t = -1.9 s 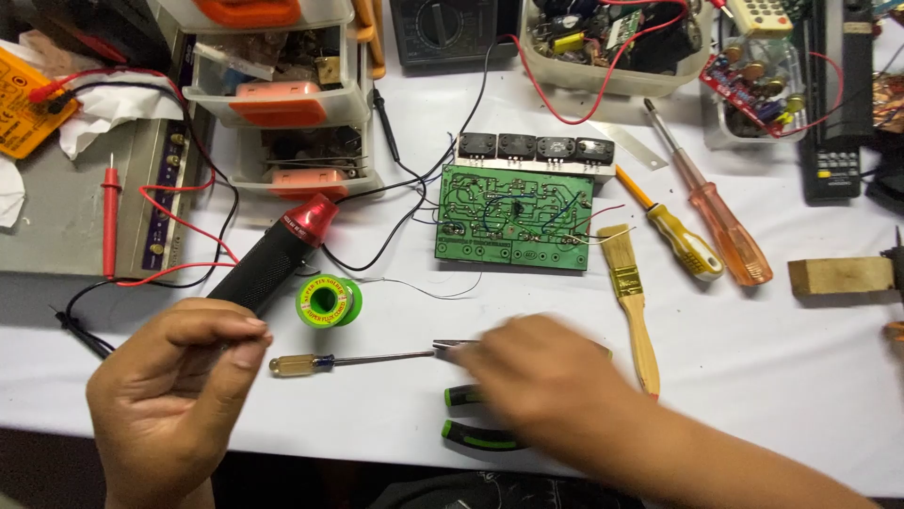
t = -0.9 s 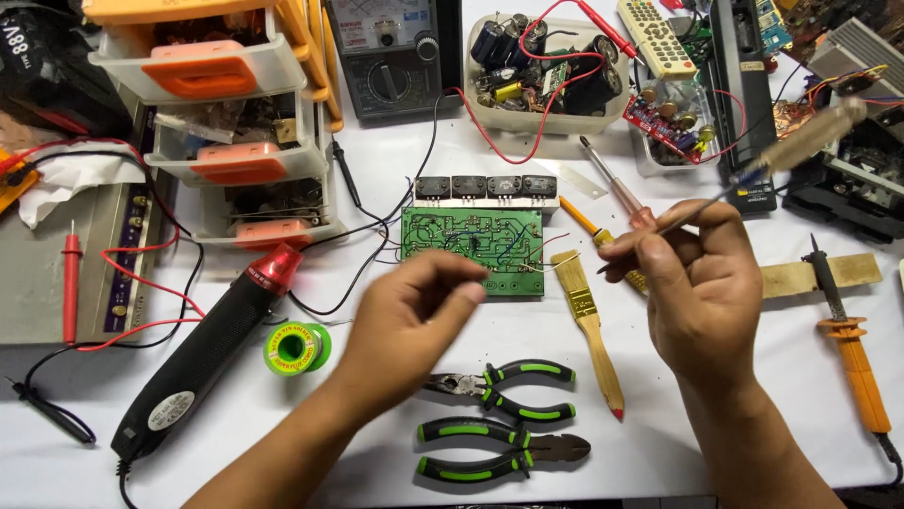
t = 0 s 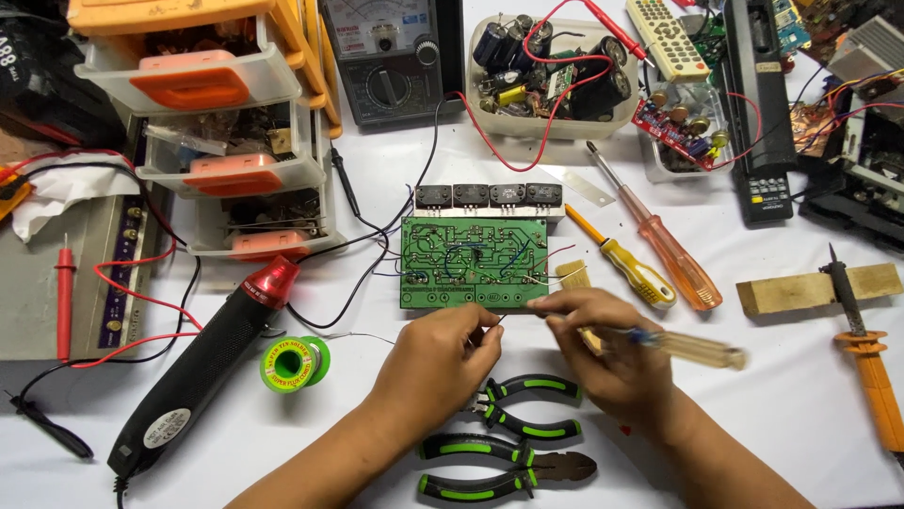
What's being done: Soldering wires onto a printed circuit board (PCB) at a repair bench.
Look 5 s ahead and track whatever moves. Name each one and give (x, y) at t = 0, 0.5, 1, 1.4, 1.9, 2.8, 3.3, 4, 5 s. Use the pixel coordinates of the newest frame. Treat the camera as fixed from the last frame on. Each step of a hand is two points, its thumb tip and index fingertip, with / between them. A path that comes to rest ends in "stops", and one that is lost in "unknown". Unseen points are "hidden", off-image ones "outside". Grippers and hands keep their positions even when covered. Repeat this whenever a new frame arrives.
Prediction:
small screwdriver with clear amber handle: (638, 336) (572, 317) (560, 313) (554, 314) (558, 313) (562, 303) (561, 307) (560, 310) (568, 300)
left hand: (498, 334)/(493, 336) (487, 321)/(481, 312) stops
right hand: (556, 330)/(571, 322) (525, 319)/(527, 309) (512, 305)/(513, 308) (510, 308)/(512, 308) (509, 304)/(510, 309) (513, 297)/(520, 304) (514, 299)/(518, 305) (513, 300)/(515, 304) (518, 300)/(526, 305)

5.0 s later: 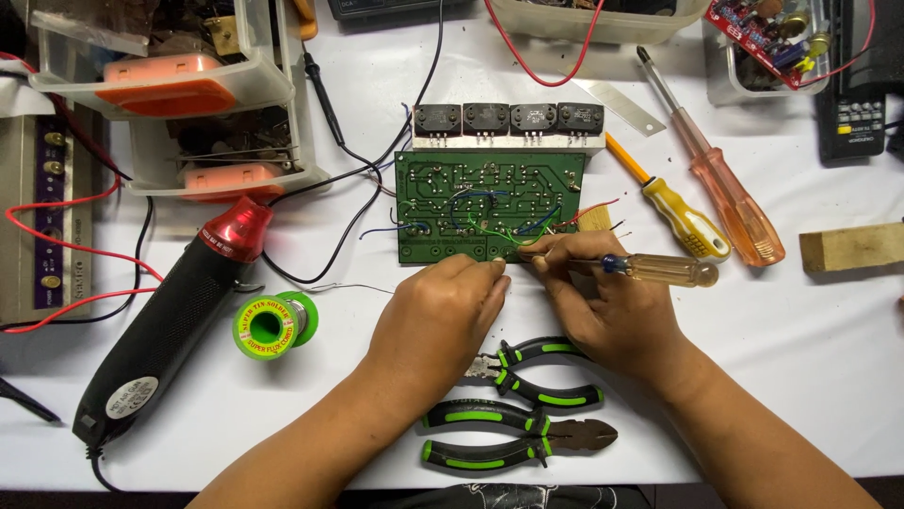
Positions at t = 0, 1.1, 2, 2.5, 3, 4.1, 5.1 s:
small screwdriver with clear amber handle: (612, 263) (609, 272) (601, 271) (596, 274) (590, 281) (602, 267) (596, 268)

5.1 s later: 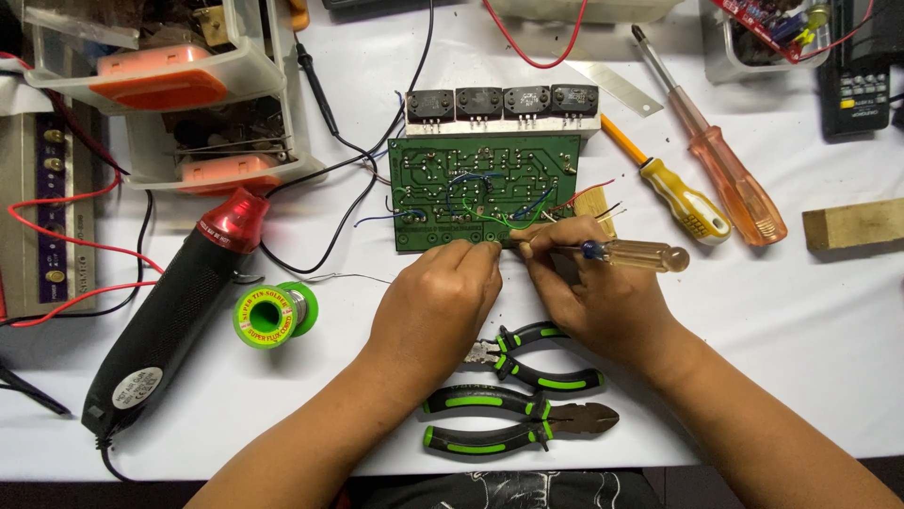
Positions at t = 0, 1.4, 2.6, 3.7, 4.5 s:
small screwdriver with clear amber handle: (592, 250) (595, 242) (591, 250) (843, 199) (650, 250)
left hand: (492, 260)/(489, 253) (494, 258)/(489, 251) (493, 258)/(488, 253) (494, 261)/(512, 224) (500, 271)/(511, 259)
right hand: (526, 243)/(536, 247) (528, 244)/(540, 246) (525, 244)/(536, 248) (720, 253)/(713, 210) (668, 306)/(670, 289)

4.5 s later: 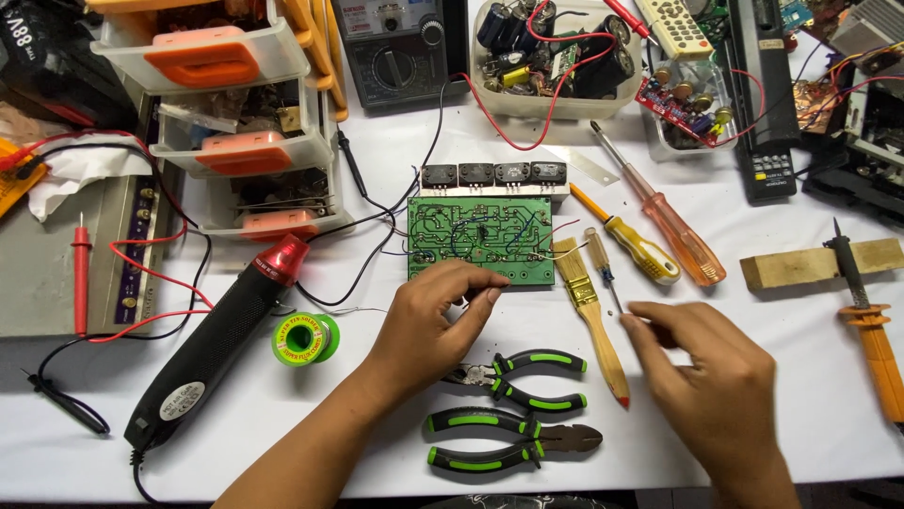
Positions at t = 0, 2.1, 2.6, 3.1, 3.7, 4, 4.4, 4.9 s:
orange-handled soldering iron: (864, 315) (866, 317) (850, 318) (828, 320) (656, 324) (631, 314) (631, 316) (621, 316)
short thin black wire: hidden (451, 251) (461, 262) (470, 239) hidden hidden hidden hidden
left hand: (495, 293)/(504, 285) (437, 260)/(443, 262) (445, 271)/(453, 263) (458, 267)/(471, 254) (503, 276)/(515, 271) (494, 256)/(508, 252) (490, 272)/(510, 268) (488, 257)/(508, 253)
right hand: (628, 323)/(628, 308) (852, 371)/(903, 357) unknown

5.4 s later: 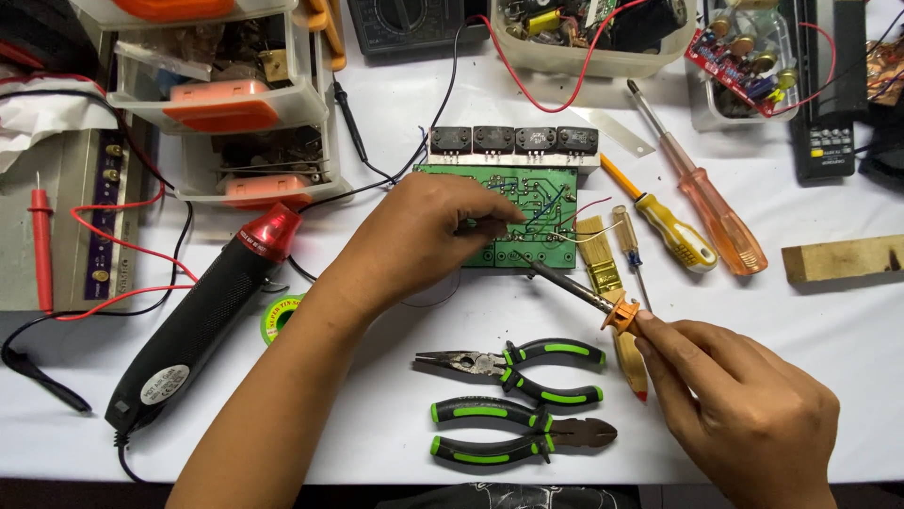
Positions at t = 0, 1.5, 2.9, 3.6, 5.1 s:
orange-handled soldering iron: (621, 314) (599, 314) (595, 319) stops
short thin black wire: hidden (490, 221) (475, 181) stops
left hand: (500, 231)/(521, 217) (484, 224)/(499, 208) (478, 224)/(469, 231) stops
right hand: (656, 331)/(645, 313) (624, 331)/(619, 313) (624, 339)/(614, 318) stops

